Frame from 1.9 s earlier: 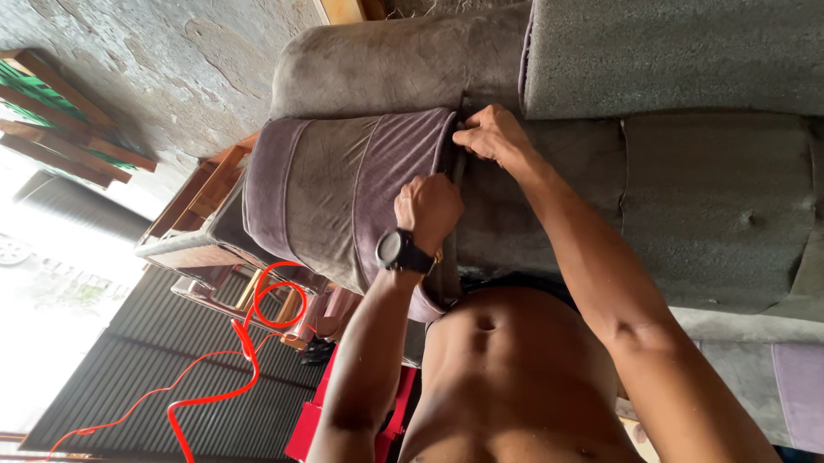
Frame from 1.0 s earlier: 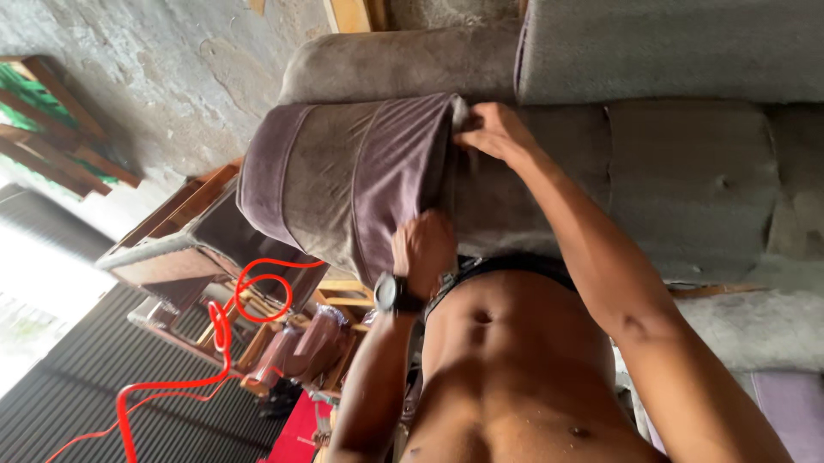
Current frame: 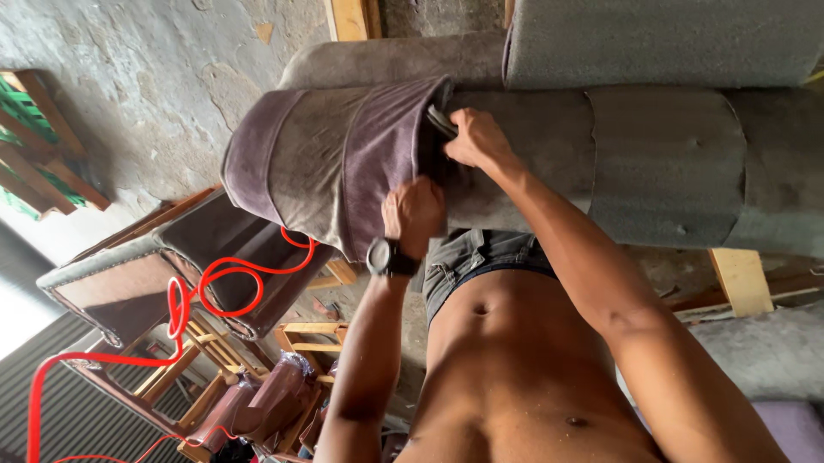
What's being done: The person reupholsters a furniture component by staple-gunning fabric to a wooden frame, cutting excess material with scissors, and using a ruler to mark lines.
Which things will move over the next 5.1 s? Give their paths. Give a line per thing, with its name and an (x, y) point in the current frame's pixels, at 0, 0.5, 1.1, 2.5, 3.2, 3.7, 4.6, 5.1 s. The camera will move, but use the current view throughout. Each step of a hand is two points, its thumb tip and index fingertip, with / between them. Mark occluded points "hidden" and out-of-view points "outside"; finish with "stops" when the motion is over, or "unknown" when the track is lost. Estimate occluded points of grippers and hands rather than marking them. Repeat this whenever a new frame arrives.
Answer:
purple and grey fabric cover: (335, 165) (335, 172) (333, 181) (333, 184) (325, 186) (330, 166) (333, 166) (332, 159)
bunch of grey foam strips: (444, 123) (459, 141) (473, 145) hidden hidden hidden hidden hidden
left hand: (435, 182)/(428, 193) (427, 283)/(423, 288) (421, 340)/(417, 339) (427, 221)/(414, 215) (423, 209)/(398, 213) (442, 98)/(433, 94) (444, 96)/(442, 90) (445, 108)/(447, 100)
right hand: (452, 144)/(457, 131) (444, 157)/(456, 147) (457, 161)/(463, 152) (590, 230)/(600, 210) (485, 115)/(483, 106) (463, 83)/(461, 84) (460, 101)/(457, 104) (466, 67)/(457, 69)

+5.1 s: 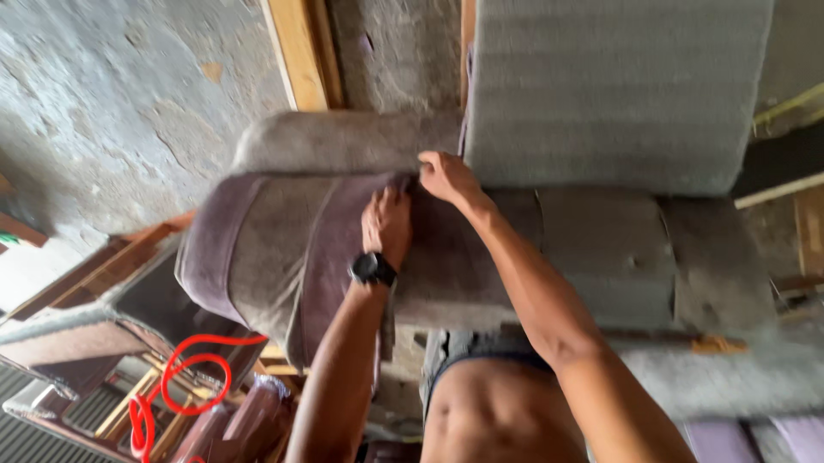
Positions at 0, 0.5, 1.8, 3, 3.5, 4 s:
purple and grey fabric cover: (294, 257) (298, 256) (296, 275) (313, 295) (333, 272) (354, 235)
left hand: (405, 215)/(407, 206) (407, 228)/(408, 206) (394, 308)/(374, 287) (389, 364)/(398, 355) (394, 306)/(405, 311) (404, 246)/(406, 228)
right hand: (425, 160)/(417, 158) (419, 176)/(390, 154) (400, 250)/(379, 254) (398, 283)/(390, 290) (402, 295)/(392, 302) (409, 260)/(395, 268)

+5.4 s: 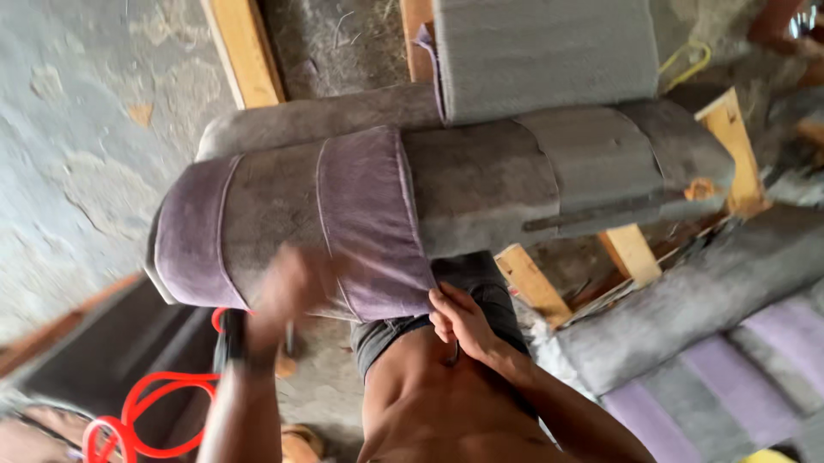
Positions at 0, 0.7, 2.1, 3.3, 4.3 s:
purple and grey fabric cover: (294, 225) (301, 246) (314, 267) (327, 264) (330, 218)
left hand: (326, 255)/(341, 235) (387, 182)/(390, 171) (403, 225)/(402, 220) (439, 305)/(441, 295) (427, 303)/(418, 302)
right hand: (432, 296)/(434, 305) (430, 304)/(426, 314) (433, 318)/(419, 329) (446, 303)/(443, 285) (483, 334)/(467, 358)

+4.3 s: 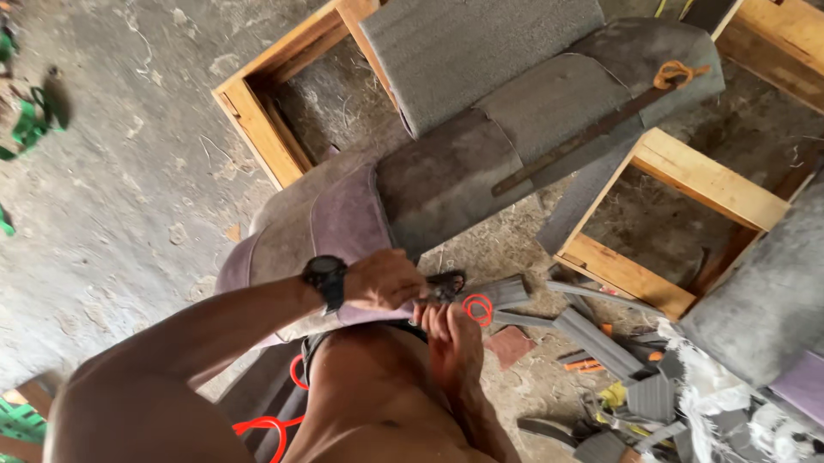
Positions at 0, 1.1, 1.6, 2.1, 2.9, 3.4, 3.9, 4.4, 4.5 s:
purple and grey fabric cover: (309, 238) (311, 258) (313, 279) (320, 299) (305, 273) stops
metal blade with orange cord: (586, 135) (586, 135) (586, 135) (586, 135) (403, 177) (308, 212) (321, 227) (384, 216) (389, 223)
left hand: (421, 293)/(416, 295) (372, 167)/(368, 167) (358, 186)/(341, 192) (356, 189)/(344, 192) (359, 173)/(371, 164) (301, 196)/(308, 205) (308, 182)/(314, 187) (364, 168)/(358, 178) (371, 172)/(363, 182)
right hand: (460, 300)/(454, 330) (341, 231)/(326, 239) (391, 237)/(381, 232) (508, 181)/(475, 149) (354, 50)/(364, 37) (372, 176)/(385, 181) (381, 170)/(384, 168) stops

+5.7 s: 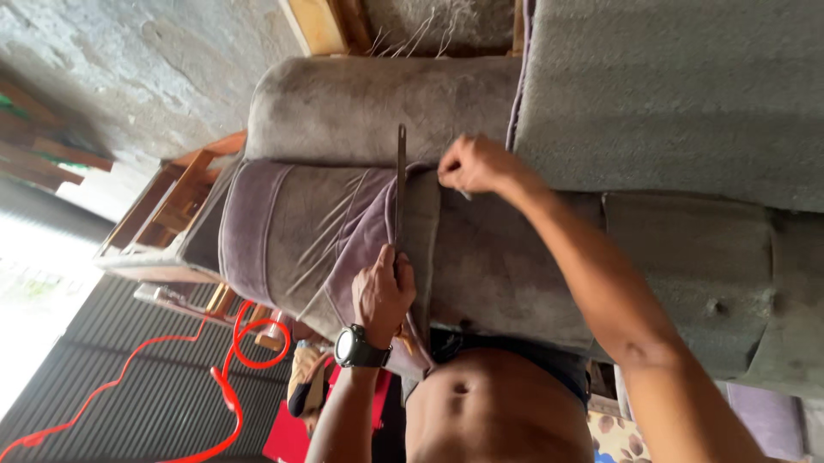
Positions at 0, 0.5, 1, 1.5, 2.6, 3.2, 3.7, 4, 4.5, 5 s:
metal blade with orange cord: (399, 225) (403, 209) (419, 181) (415, 175) (422, 192) (428, 214) (438, 235) (436, 248) (425, 275) (409, 228)
left hand: (404, 255)/(398, 260) (429, 237)/(406, 236) (426, 217)/(409, 213) (424, 213)/(412, 213) (436, 218)/(414, 211) (430, 224)/(420, 231) (440, 257)/(429, 250) (438, 271)/(427, 262) (416, 296)/(407, 292) (412, 247)/(405, 253)
right hand: (452, 165)/(455, 166) (445, 202)/(442, 190) (440, 194)/(437, 182) (446, 199)/(432, 175) (463, 175)/(451, 157) (451, 176)/(446, 162) (454, 181)/(440, 165) (453, 175)/(441, 165) (453, 166)/(451, 163) (453, 183)/(446, 172)

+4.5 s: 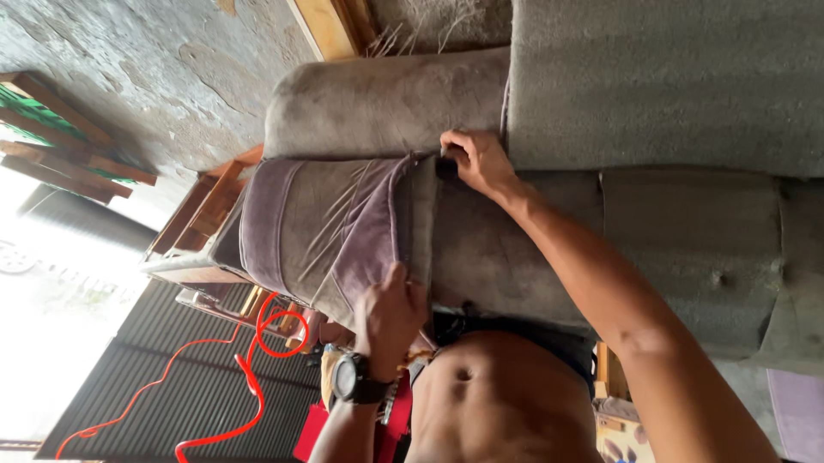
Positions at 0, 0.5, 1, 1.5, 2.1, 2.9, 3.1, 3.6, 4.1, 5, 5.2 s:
purple and grey fabric cover: (332, 234) (332, 234) (332, 234) (332, 234) (332, 234) (329, 223) (329, 222) (321, 212) (329, 213) (331, 221) (327, 221)
metal blade with orange cord: (422, 251) (406, 207) (401, 197) (402, 202) (402, 208) (409, 195) (414, 140) (433, 155) (453, 139) (416, 138) (396, 119)
left hand: (413, 271)/(404, 267) (410, 225)/(403, 232) (406, 221)/(399, 232) (407, 218)/(401, 229) (408, 225)/(402, 236) (412, 216)/(405, 225) (403, 168)/(398, 161) (424, 158)/(417, 160) (442, 149)/(433, 153) (412, 165)/(401, 162) (407, 158)/(385, 146)
right hand: (450, 148)/(446, 144) (453, 166)/(445, 155) (468, 132)/(473, 119) (462, 165)/(475, 173) (453, 130)/(445, 134) (453, 176)/(438, 162) (450, 181)/(438, 155) (444, 190)/(433, 155) (442, 203)/(439, 176) (439, 173)/(442, 156) (440, 178)/(443, 171)

